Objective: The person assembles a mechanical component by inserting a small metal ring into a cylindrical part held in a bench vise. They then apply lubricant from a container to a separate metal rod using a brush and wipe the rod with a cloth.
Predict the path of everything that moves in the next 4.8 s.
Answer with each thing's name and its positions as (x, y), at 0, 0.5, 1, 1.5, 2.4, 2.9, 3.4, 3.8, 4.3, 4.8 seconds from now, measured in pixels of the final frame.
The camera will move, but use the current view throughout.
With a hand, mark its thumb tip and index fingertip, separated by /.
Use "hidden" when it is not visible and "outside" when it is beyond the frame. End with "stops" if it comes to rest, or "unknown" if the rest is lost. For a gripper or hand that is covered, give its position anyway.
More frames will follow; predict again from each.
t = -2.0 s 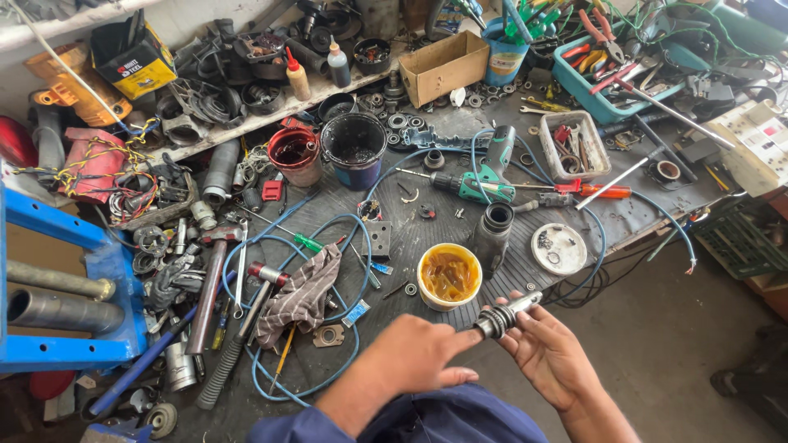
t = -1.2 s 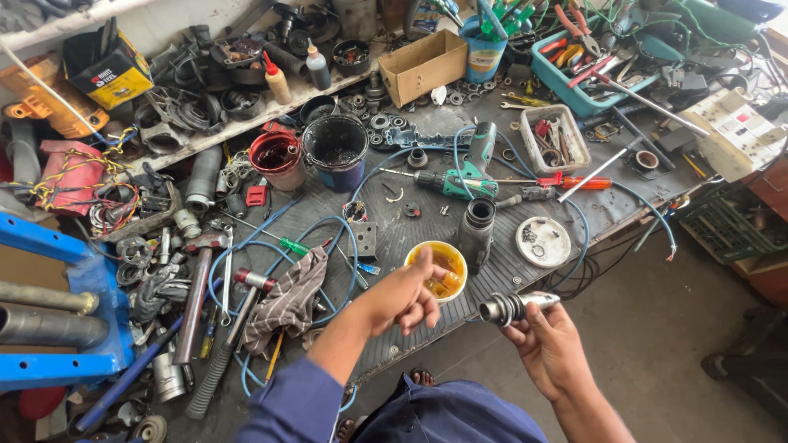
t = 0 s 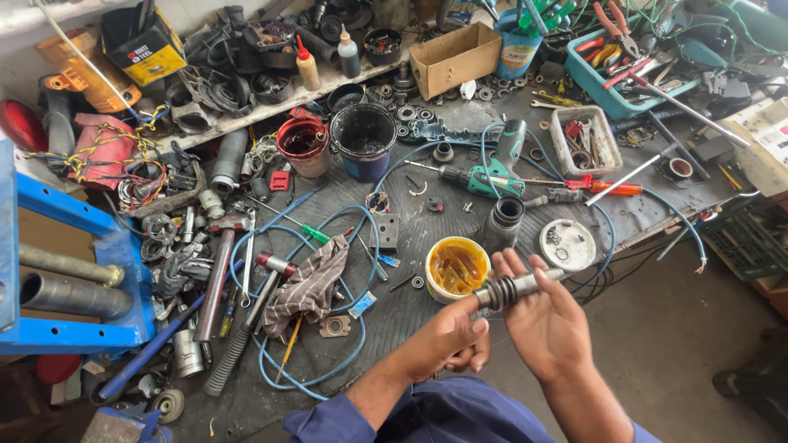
ribbed metal cylindrical shaft: (517, 287) (521, 294) (518, 295) (487, 293) (174, 429) outside outside outside outside outside
left hand: (483, 320)/(507, 300) (503, 367)/(504, 318) (486, 389)/(502, 313) (466, 380)/(433, 287) outside outside outside outside outside outside
right hand: (543, 275)/(533, 258) (544, 275)/(527, 276) (544, 281)/(514, 277) (513, 282)/(488, 269) (169, 425)/(173, 392) outside outside outside outside outside

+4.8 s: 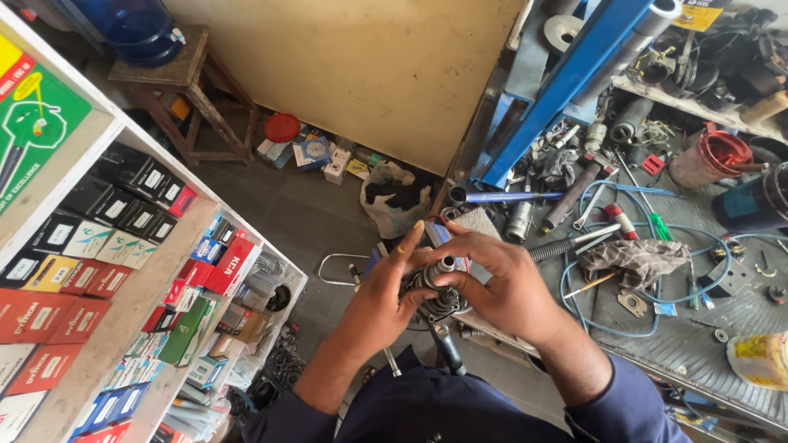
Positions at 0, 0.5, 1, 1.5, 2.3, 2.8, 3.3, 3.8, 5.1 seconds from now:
ribbed metal cylindrical shaft: (432, 273) (436, 273) (441, 273) (432, 278) (437, 274) (442, 273) (447, 273) (455, 281) (445, 284)
left hand: (438, 295)/(416, 224) (437, 294)/(415, 224) (426, 287)/(427, 202) (357, 286)/(325, 235) (310, 297)/(270, 251) (341, 287)/(304, 238) (401, 287)/(379, 217) (440, 230)/(431, 224) (451, 224)/(455, 213)
right hand: (440, 280)/(435, 254) (442, 280)/(434, 260) (425, 272)/(437, 249) (431, 247)/(443, 283) (437, 281)/(435, 277) (433, 291)/(470, 268) (546, 243)/(508, 217) (554, 384)/(553, 375) outside

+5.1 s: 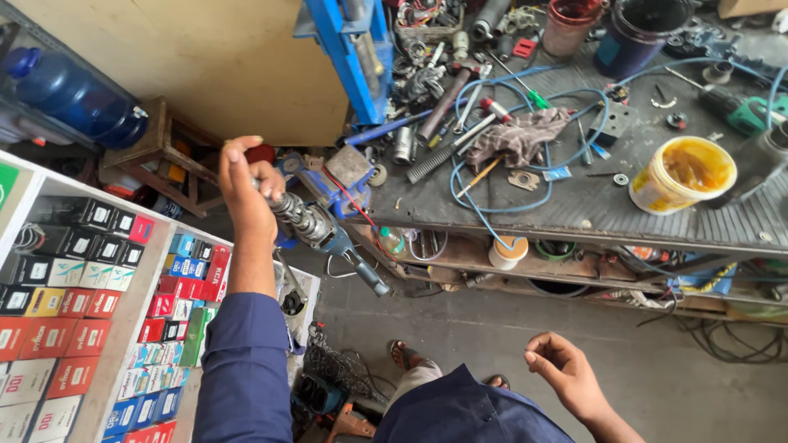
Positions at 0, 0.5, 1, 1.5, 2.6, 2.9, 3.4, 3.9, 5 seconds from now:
striped gray cloth: (520, 135) (520, 135) (520, 135) (512, 141) (556, 220) (506, 192) (588, 159) (573, 194) (474, 224)
yellow grease tub: (683, 175) (683, 175) (683, 175) (683, 175) (683, 175) (683, 175) (683, 175) (683, 175) (676, 190)
left hand: (227, 147)/(258, 143) (309, 231)/(221, 182) (297, 239)/(223, 207) (450, 243)/(459, 186) (584, 169)/(581, 144) (497, 115)/(480, 119) (597, 219)/(600, 145) (587, 214)/(588, 193) (488, 205)/(484, 200)
right hand: (516, 348)/(518, 343) (442, 299)/(447, 290) (464, 180)/(472, 165) (499, 155)/(508, 132) (619, 139)/(520, 161) (623, 138)/(525, 157) (660, 117)/(608, 106) (583, 157)/(548, 173) (634, 201)/(758, 181)

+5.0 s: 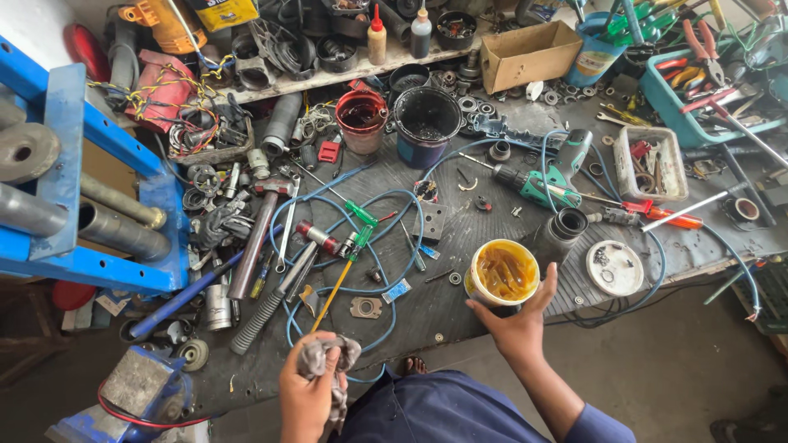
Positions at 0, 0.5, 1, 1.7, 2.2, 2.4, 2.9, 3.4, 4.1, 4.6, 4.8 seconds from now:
striped gray cloth: (330, 372) (311, 393) (306, 398) (406, 321) (429, 307) (437, 302) (444, 305) stops
yellow grease tub: (502, 274) (447, 232) (368, 167) stops
red grease container: (362, 121) (362, 121) (362, 121) (362, 121) (362, 121) (362, 121) (362, 121) (354, 107) (360, 332) (272, 436) outside
greasy wooden applicator stick: hidden hidden hidden hidden hidden hidden hidden hidden (368, 371) outside outside
left hand: (337, 352)/(332, 343) (306, 373)/(310, 371) (314, 395)/(298, 375) (379, 331)/(419, 306) (432, 361)/(416, 326) (390, 316)/(377, 290) (340, 109)/(313, 93) (343, 100)/(300, 83) (315, 387)/(268, 327) outside outside
right hand: (472, 304)/(557, 264) (415, 266)/(493, 202) (356, 202)/(407, 115) (397, 339)/(403, 292) (428, 308)/(426, 294) (438, 311)/(435, 278) (423, 330)/(445, 270) (415, 327)/(443, 262) (377, 361)/(371, 283) outside/(205, 441) outside

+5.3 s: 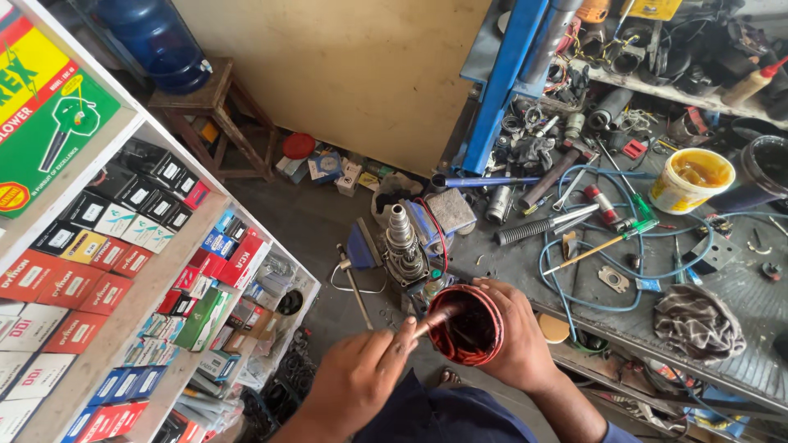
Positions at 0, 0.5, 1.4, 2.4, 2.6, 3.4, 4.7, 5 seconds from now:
red grease container: (465, 325) (484, 301) (489, 287) (471, 310) (466, 309) (499, 334) (499, 345) (490, 349)
greasy wooden applicator stick: (425, 326) (454, 310) (450, 319) (428, 323) (413, 315) (391, 262) (409, 330) (435, 343)
left hand: (407, 352)/(412, 318) (440, 347)/(450, 309) (424, 345)/(432, 326) (426, 361)/(426, 351) (413, 352)/(418, 344) (426, 297)/(429, 298) (409, 381)/(404, 361) (401, 358)/(399, 339)
right hand: (456, 349)/(476, 284) (477, 312)/(506, 267) (481, 319)/(497, 260) (465, 353)/(469, 284) (456, 349)/(464, 284) (465, 362)/(495, 312) (471, 374)/(514, 318) (465, 380)/(507, 317)

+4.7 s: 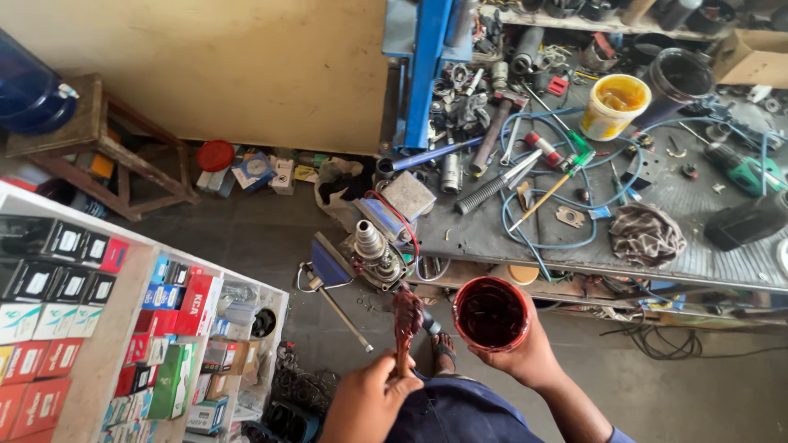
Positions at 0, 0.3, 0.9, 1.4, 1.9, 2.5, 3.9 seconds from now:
red grease container: (491, 315) (485, 323) (490, 313) (471, 319) (476, 320) (535, 299) (476, 257)
greasy wooden applicator stick: (404, 332) (436, 340) (395, 335) (407, 331) (399, 324) (501, 217) (525, 188)
left hand: (418, 380)/(406, 362) (406, 364)/(397, 345) (342, 357)/(355, 333) (372, 362)/(374, 336) (373, 351)/(395, 357) (481, 231)/(481, 223) (355, 338)/(392, 292)
right hand: (473, 351)/(498, 284) (470, 361)/(492, 287) (473, 351)/(493, 281) (461, 362)/(467, 287) (466, 357)/(480, 281) (527, 333)/(545, 268) (480, 292)/(473, 228)

